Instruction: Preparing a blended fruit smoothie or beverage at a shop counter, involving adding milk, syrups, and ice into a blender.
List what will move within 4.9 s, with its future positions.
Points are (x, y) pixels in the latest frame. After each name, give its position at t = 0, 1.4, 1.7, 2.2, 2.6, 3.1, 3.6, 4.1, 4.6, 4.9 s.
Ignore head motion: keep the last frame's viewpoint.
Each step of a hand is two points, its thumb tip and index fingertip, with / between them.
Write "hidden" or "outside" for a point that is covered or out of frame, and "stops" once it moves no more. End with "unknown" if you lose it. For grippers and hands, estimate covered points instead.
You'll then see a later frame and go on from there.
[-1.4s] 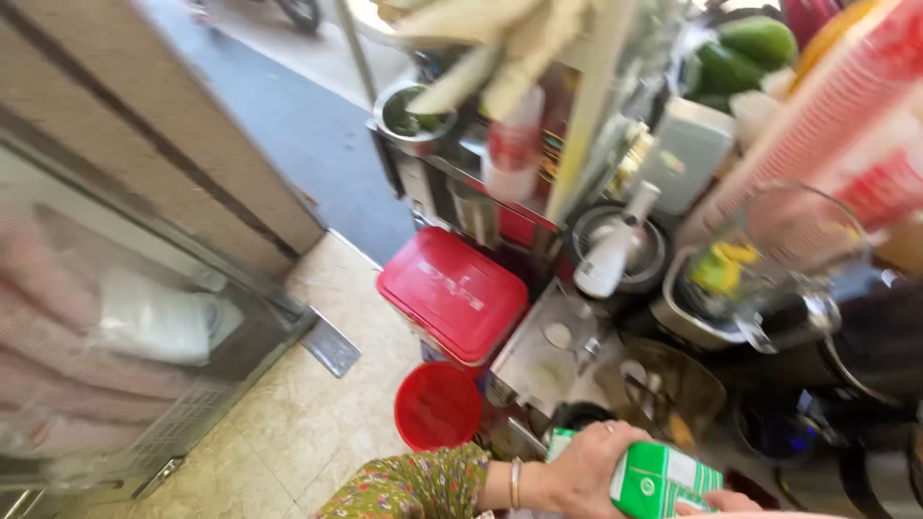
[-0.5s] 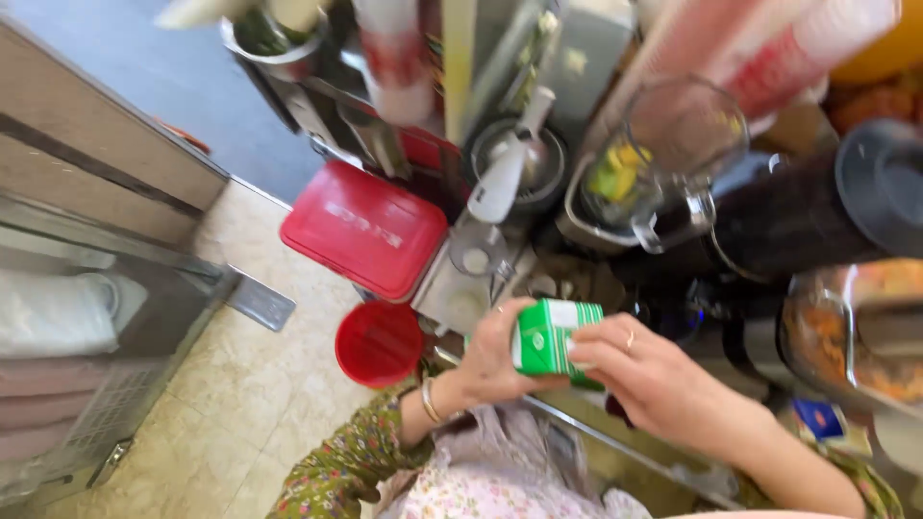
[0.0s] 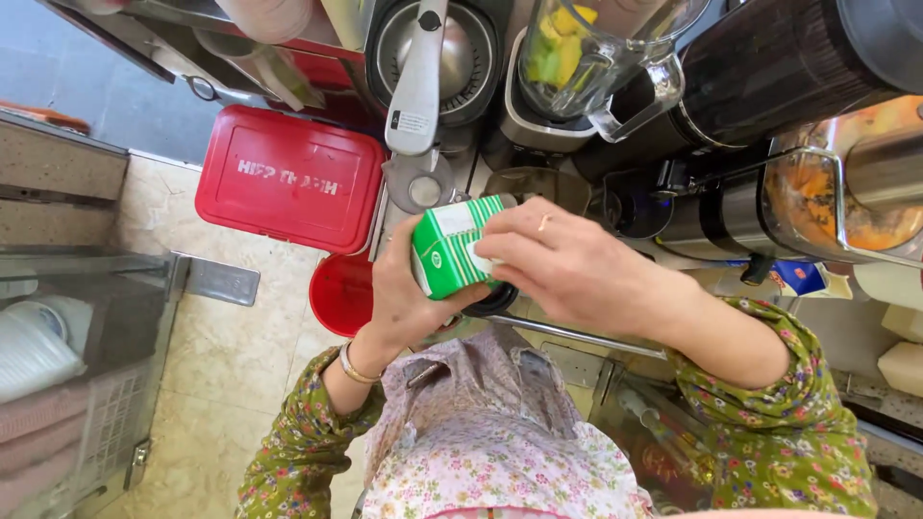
green milk carton: (459, 248) (387, 279) (403, 274) (439, 320) (494, 376) (494, 408) (532, 37) outside outside outside
white carton cap: (480, 255) hidden hidden (583, 255) hidden hidden hidden hidden hidden hidden
small clear measuring cup: hidden (509, 209) (506, 210) (536, 192) (522, 230) (576, 258) outside outside outside outside
left hand: (486, 286)/(432, 214) (420, 310)/(353, 250) (432, 309)/(367, 246) (445, 380)/(429, 266) (468, 434)/(488, 307) (465, 461)/(503, 360) (564, 120)/outside outside outside outside
right hand: (495, 274)/(488, 249) (513, 219)/(520, 215) (514, 219)/(511, 189) (541, 242)/(550, 202) (562, 301)/(547, 293) (576, 233)/(539, 185) (764, 3)/(749, 30) outside outside outside

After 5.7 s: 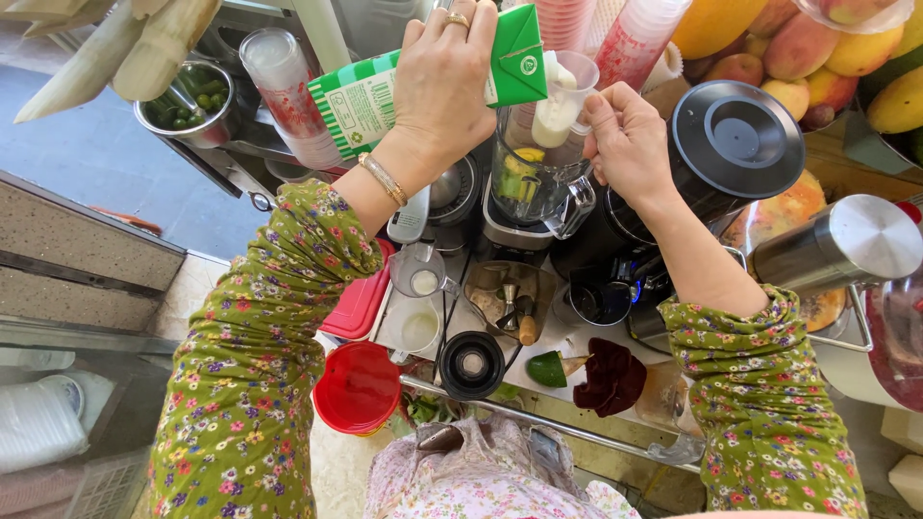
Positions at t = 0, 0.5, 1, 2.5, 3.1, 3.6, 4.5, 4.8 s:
green milk carton: (425, 81) (430, 85) (476, 121) (510, 404) (616, 425) (686, 450) (893, 479) (885, 462)
white carton cap: hidden hidden hidden (617, 388) (692, 442) (808, 487) outside outside
small clear measuring cup: (564, 98) (564, 96) (589, 71) (615, 335) stops
left hand: (476, 89)/(488, 15) (477, 90)/(481, 18) (497, 120)/(441, 55) (526, 428)/(508, 369) (637, 455)/(636, 391) (723, 497)/(725, 419) (770, 479)/(797, 418) (661, 443)/(668, 399)
right hand: (591, 98)/(586, 119) (594, 94)/(590, 118) (606, 95)/(616, 99) (606, 393)/(625, 370) (681, 466)/(687, 429) (785, 508)/(811, 472) (911, 486)/outside (780, 366)/(796, 353)

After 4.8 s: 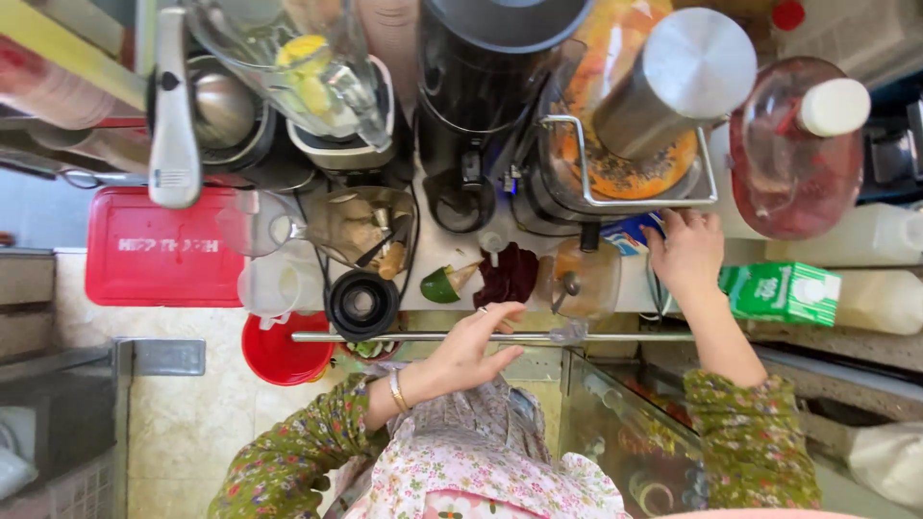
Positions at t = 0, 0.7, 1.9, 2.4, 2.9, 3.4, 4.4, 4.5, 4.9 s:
blue and white cream carton: (635, 232) (536, 357) (61, 32) outside outside outside (371, 342) (462, 381) (665, 322)
metal spoon: hidden hidden (340, 49) (323, 31) (278, 44) (312, 42) hidden hidden hidden
left hand: (520, 353)/(523, 307) (490, 435)/(480, 312) (117, 120)/outside (134, 80)/outside (133, 81)/outside (140, 85)/outside (356, 385)/(383, 279) (414, 411)/(435, 296) (477, 301)/(471, 256)
right hand: (651, 232)/(665, 215) (579, 359)/(573, 362) (419, 72)/(425, 76) (375, 46)/(386, 51) (334, 97)/(335, 87) (356, 81)/(371, 69) (348, 396)/(435, 272) (444, 410)/(543, 330) (648, 330)/(733, 330)

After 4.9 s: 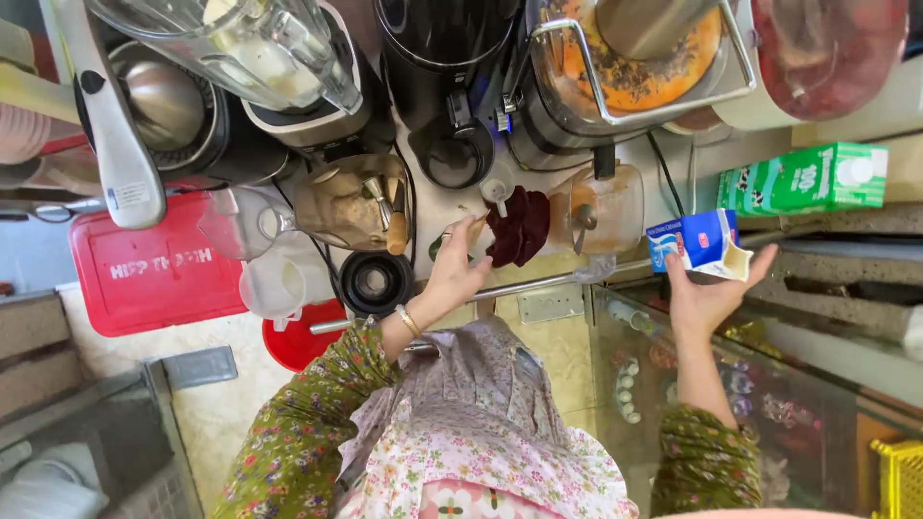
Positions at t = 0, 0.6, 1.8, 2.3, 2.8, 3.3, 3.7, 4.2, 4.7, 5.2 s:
small clear measuring cup: (496, 187) (496, 187) (358, 223) (375, 231) (386, 224) (391, 220) (321, 208) (281, 201) (244, 195) (210, 189)
blue and white cream carton: (698, 244) (679, 203) stops
dark translucent jug: (453, 153) (453, 153) (435, 200) (407, 210) (405, 212) (407, 210) (442, 191) (445, 185) (450, 166) (461, 156)
left hand: (488, 260)/(472, 214) (506, 231)/(483, 205) (357, 261)/(351, 255) (369, 260)/(362, 254) (375, 259)/(369, 250) (374, 258)/(369, 250) (291, 267)/(293, 256) outside (130, 35)/(135, 40) (233, 243)/(240, 237)
right hand: (676, 254)/(778, 239) (491, 207)/(524, 167) (453, 262)/(471, 227) (423, 269)/(447, 225) (421, 273)/(443, 223) (425, 272)/(445, 223) (460, 248)/(483, 214) (456, 210)/(473, 196) (461, 196)/(475, 173) (920, 174)/outside

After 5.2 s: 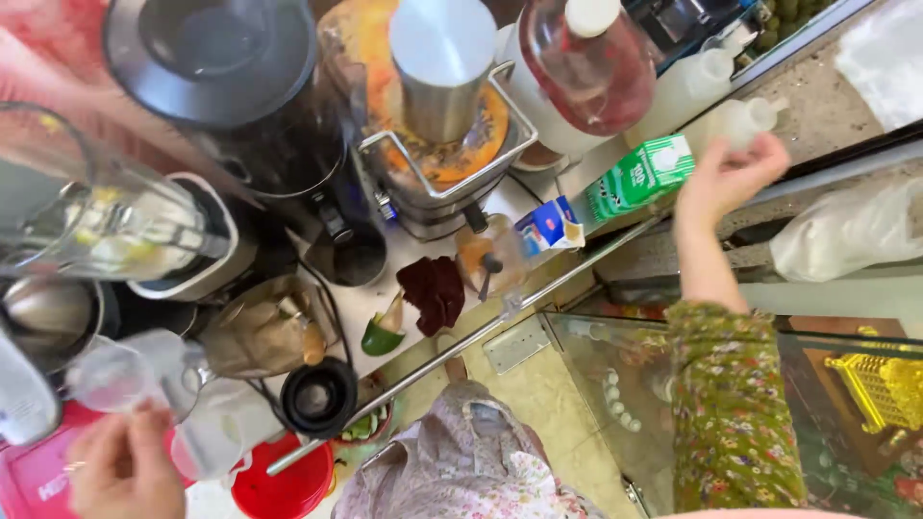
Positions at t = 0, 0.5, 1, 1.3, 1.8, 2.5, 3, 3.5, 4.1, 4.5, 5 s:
small clear measuring cup: (113, 375) (265, 331) (280, 328) stops
metal spoon: hidden hidden hidden hidden hidden (22, 199) (84, 177) (19, 190) (77, 192) (25, 241) (75, 193)
squeeze bottle of condensed milk: (733, 127) (740, 136) (617, 374) outside outside outside outside outside outside outside outside
left hand: (144, 419)/(150, 411) (278, 347)/(246, 341) (494, 454)/(444, 325) outside/(238, 496) outside outside outside outside outside outside outside
right hand: (703, 146)/(746, 139) (725, 149)/(778, 144) (614, 445)/(678, 378) outside (57, 467)/(103, 460) outside (157, 147)/(144, 159) (110, 212)/(98, 204) (139, 175)/(142, 175) (109, 245)/(99, 237) (138, 177)/(139, 177)

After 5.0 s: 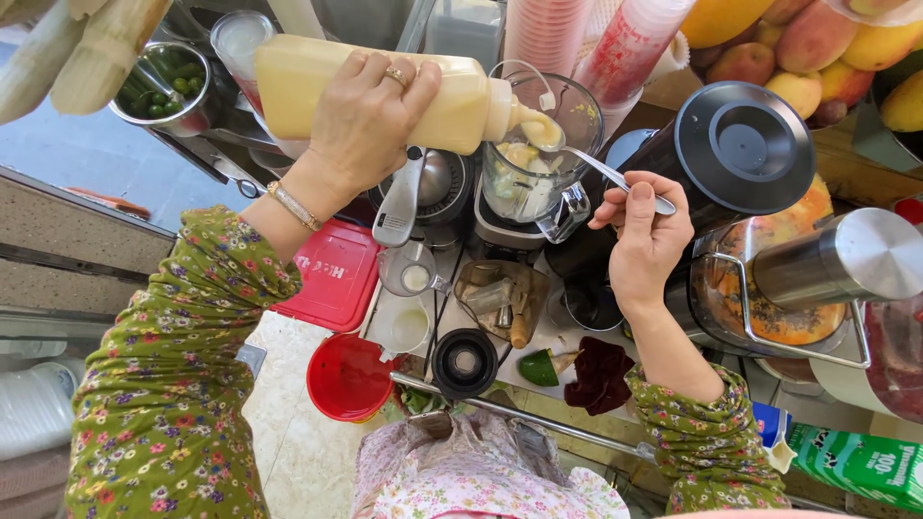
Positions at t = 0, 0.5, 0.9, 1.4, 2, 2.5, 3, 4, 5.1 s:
squeeze bottle of condensed milk: (389, 98) (419, 104) (440, 242) outside outside outside hidden hidden hidden
translucent white squeeze bottle: hidden hidden hidden outside outside outside outside (466, 365) (421, 412)
left hand: (399, 122)/(430, 67) (436, 150)/(404, 69) (443, 287)/(429, 208) outside/(849, 450) (877, 473)/(904, 417) (834, 452)/(849, 399) outside (459, 420)/(465, 301) (419, 453)/(466, 356)
right hand: (643, 186)/(628, 181) (590, 145)/(626, 72) (538, 288)/(565, 237) outside outside outside unknown

